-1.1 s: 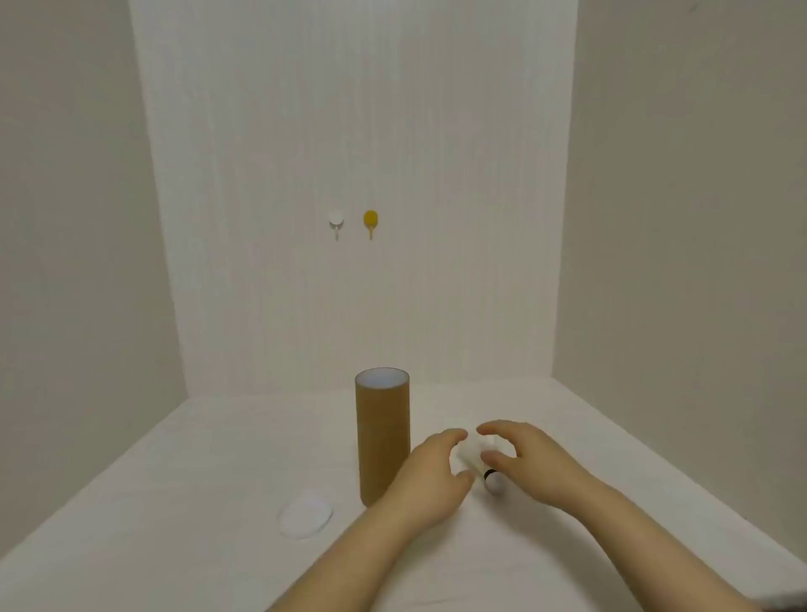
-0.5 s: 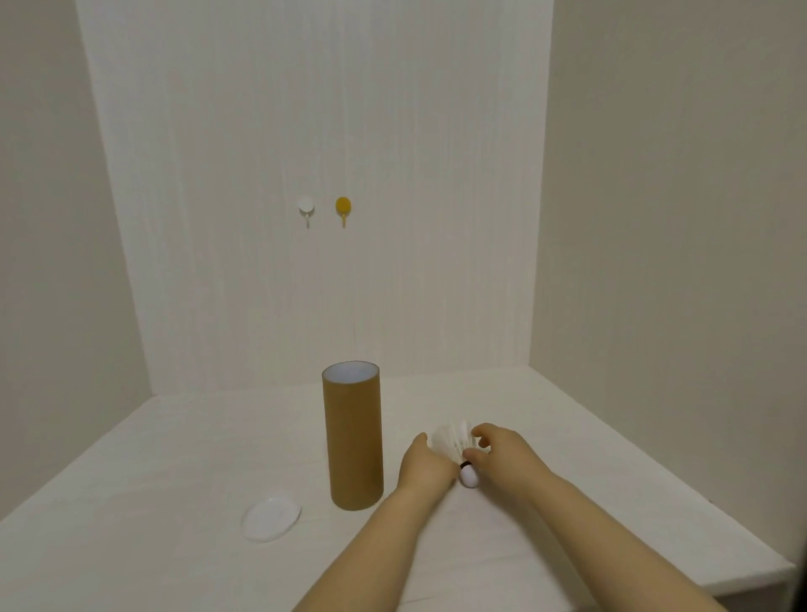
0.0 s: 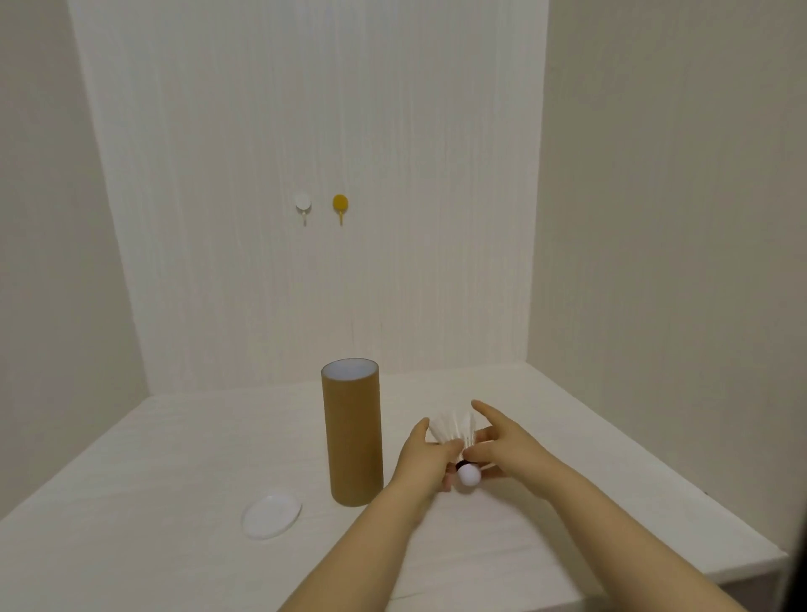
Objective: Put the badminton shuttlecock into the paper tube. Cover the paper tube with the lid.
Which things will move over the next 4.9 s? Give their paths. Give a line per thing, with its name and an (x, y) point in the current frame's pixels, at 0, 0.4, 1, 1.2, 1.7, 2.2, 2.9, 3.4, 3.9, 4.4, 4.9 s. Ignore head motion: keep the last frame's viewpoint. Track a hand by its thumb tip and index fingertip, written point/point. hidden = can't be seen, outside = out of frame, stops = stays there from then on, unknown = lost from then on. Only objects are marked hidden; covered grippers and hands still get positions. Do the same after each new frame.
white feather shuttlecock: (458, 444) (461, 395) (361, 332) (350, 340) (351, 364) (355, 370) (352, 371) (352, 371) (352, 371) hidden hidden
round white plastic lid: (271, 515) (271, 515) (271, 515) (271, 515) (271, 515) (271, 515) (271, 515) (271, 515) (268, 512) (311, 399) (343, 359)
left hand: (463, 442)/(446, 421) (456, 378)/(442, 375) (358, 322)/(355, 320) (341, 331)/(343, 332) (341, 366)/(348, 366) (340, 389)/(346, 389) (319, 386)/(318, 345) (271, 499)/(257, 462) (250, 498)/(261, 476) (312, 394)/(319, 378) (344, 362)/(337, 341)
right hand: (465, 453)/(468, 399) (467, 394)/(465, 367) (370, 323)/(362, 298) (358, 328)/(355, 324) (364, 362)/(355, 369) (373, 375)/(371, 395) (357, 379)/(335, 350) (283, 517)/(286, 498) (259, 528)/(280, 473) (316, 409)/(329, 370) (344, 366)/(362, 334)

